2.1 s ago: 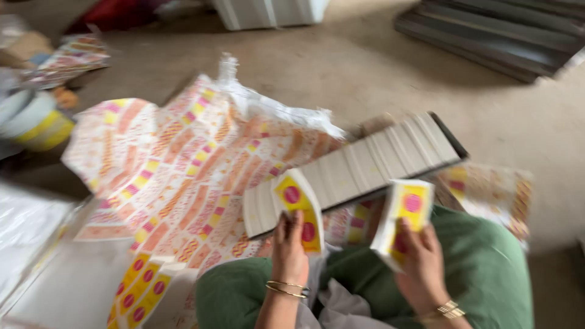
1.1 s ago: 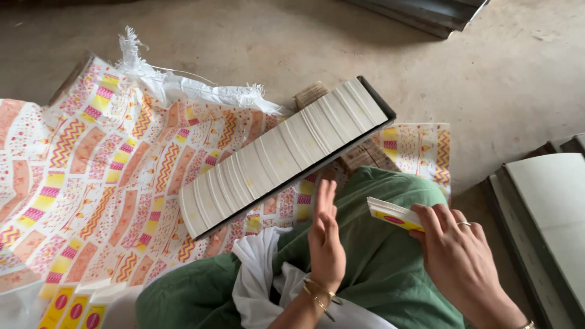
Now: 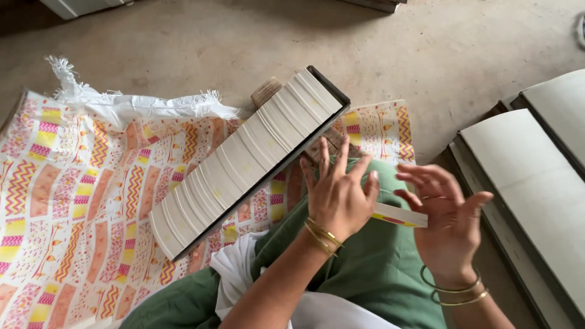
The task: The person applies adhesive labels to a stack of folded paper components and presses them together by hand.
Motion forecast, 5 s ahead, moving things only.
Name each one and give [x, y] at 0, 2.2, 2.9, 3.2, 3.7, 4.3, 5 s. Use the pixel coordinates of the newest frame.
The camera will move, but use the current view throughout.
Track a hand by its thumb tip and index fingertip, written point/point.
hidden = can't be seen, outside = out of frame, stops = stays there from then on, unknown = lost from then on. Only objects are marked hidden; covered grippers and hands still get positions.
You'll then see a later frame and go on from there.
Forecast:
bunch of yellow printed paper blanks: [391, 215] hidden [332, 84] [348, 74] [334, 94] [332, 90] [327, 86]
left hand: [373, 175]/[368, 159] [314, 174]/[311, 157] [291, 194]/[291, 188] [285, 198]/[286, 192] [294, 194]/[293, 187] [310, 103]/[311, 92] [332, 91]/[316, 62]

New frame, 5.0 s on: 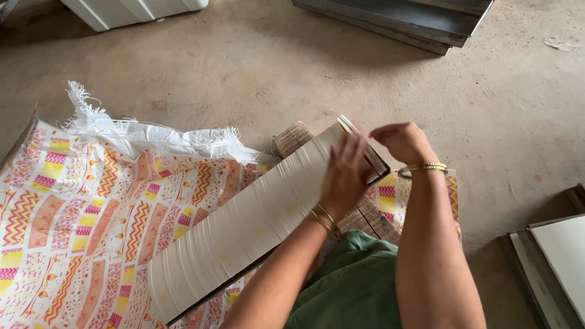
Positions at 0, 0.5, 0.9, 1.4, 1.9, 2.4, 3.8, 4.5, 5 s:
bunch of yellow printed paper blanks: [364, 145] [373, 152] [369, 153] [372, 159] [376, 155] [372, 155] [375, 158] hidden hidden
left hand: [372, 160]/[356, 126] [356, 124]/[361, 125] [358, 126]/[352, 115] [365, 133]/[356, 137] [388, 184]/[381, 141] [392, 178]/[373, 134] [351, 130]/[338, 114] [381, 133]/[360, 100] [364, 141]/[351, 104]
right hand: [374, 137]/[372, 135] [367, 150]/[376, 147] [375, 136]/[376, 135] [370, 143]/[371, 139] [382, 149]/[368, 135] [375, 150]/[371, 137] [360, 147]/[364, 138] [376, 146]/[373, 146] [380, 153]/[375, 151]

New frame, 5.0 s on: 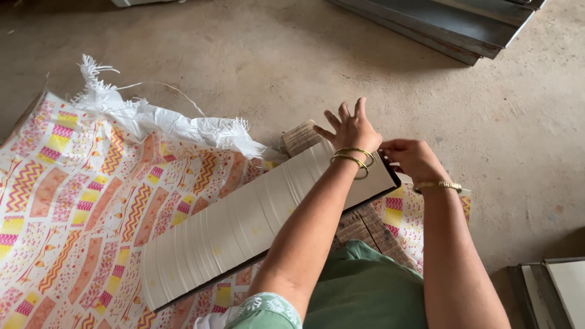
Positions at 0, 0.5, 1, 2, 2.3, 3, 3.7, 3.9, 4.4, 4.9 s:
long metal tray filled with paper blanks: [270, 221] [261, 234] [255, 242] [245, 254] [245, 254] [233, 265] [215, 272] [225, 253] stops
wooden block: [359, 222] [364, 225] [413, 207] [445, 191] stops
left hand: [372, 138]/[364, 97] [364, 139]/[357, 106] [361, 154]/[353, 114] [318, 304]/[319, 273] [359, 318]/[365, 302] [324, 327]/[326, 319] [336, 242]/[339, 236] [319, 188]/[319, 176] [325, 161]/[315, 137] [314, 161]/[318, 157]
right hand: [388, 151]/[383, 149] [353, 250]/[390, 191] [402, 244]/[434, 179] [532, 288]/[570, 265] unknown

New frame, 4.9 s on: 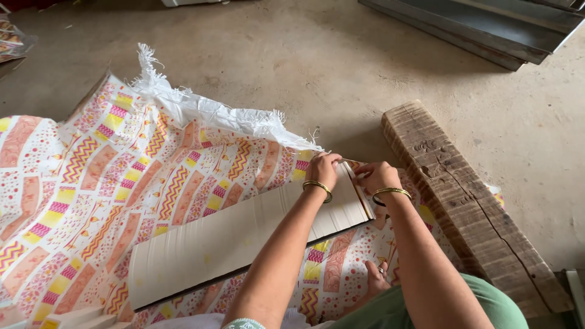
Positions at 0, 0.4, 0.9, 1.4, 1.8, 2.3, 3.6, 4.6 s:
long metal tray filled with paper blanks: [250, 235] [250, 235] [250, 235] [250, 235] [250, 235] [258, 248] [264, 248] [257, 253]
left hand: [334, 161]/[338, 158] [334, 167]/[343, 162] [351, 171]/[346, 156] [376, 197]/[362, 169] [371, 193]/[357, 167] [145, 272]/[138, 282] [163, 262]/[144, 269] [355, 184]/[342, 154]
right hand: [354, 180]/[356, 174] [357, 181]/[354, 176] [368, 206]/[361, 188] [386, 208]/[380, 202] [381, 182]/[376, 168] [366, 188]/[370, 185] [376, 205]/[383, 194] [361, 191]/[374, 188]

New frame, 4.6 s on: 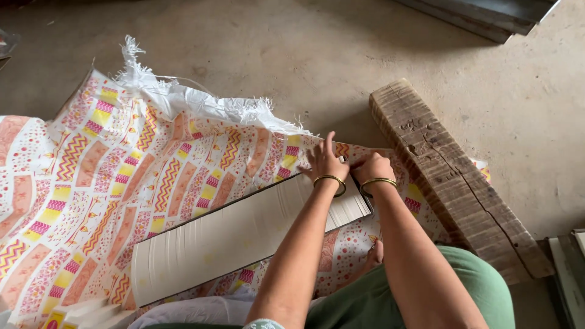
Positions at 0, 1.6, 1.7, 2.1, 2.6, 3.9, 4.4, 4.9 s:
left hand: [345, 163]/[331, 133] outside outside outside outside outside outside outside

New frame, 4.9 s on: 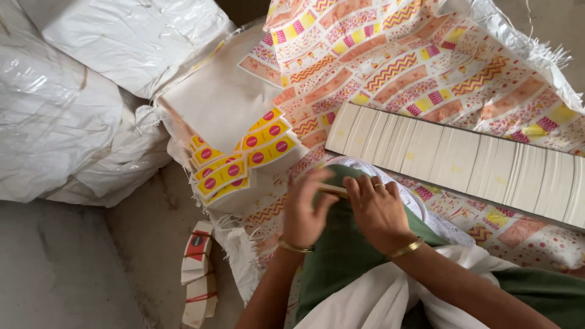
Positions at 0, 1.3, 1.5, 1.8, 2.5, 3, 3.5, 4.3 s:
bunch of yellow printed paper blanks: [336, 190] outside outside outside outside outside outside [581, 198]
left hand: [320, 194]/[322, 179] [558, 156]/[574, 130] outside outside outside outside outside outside
right hand: [355, 199]/[349, 180] outside outside outside outside outside outside outside

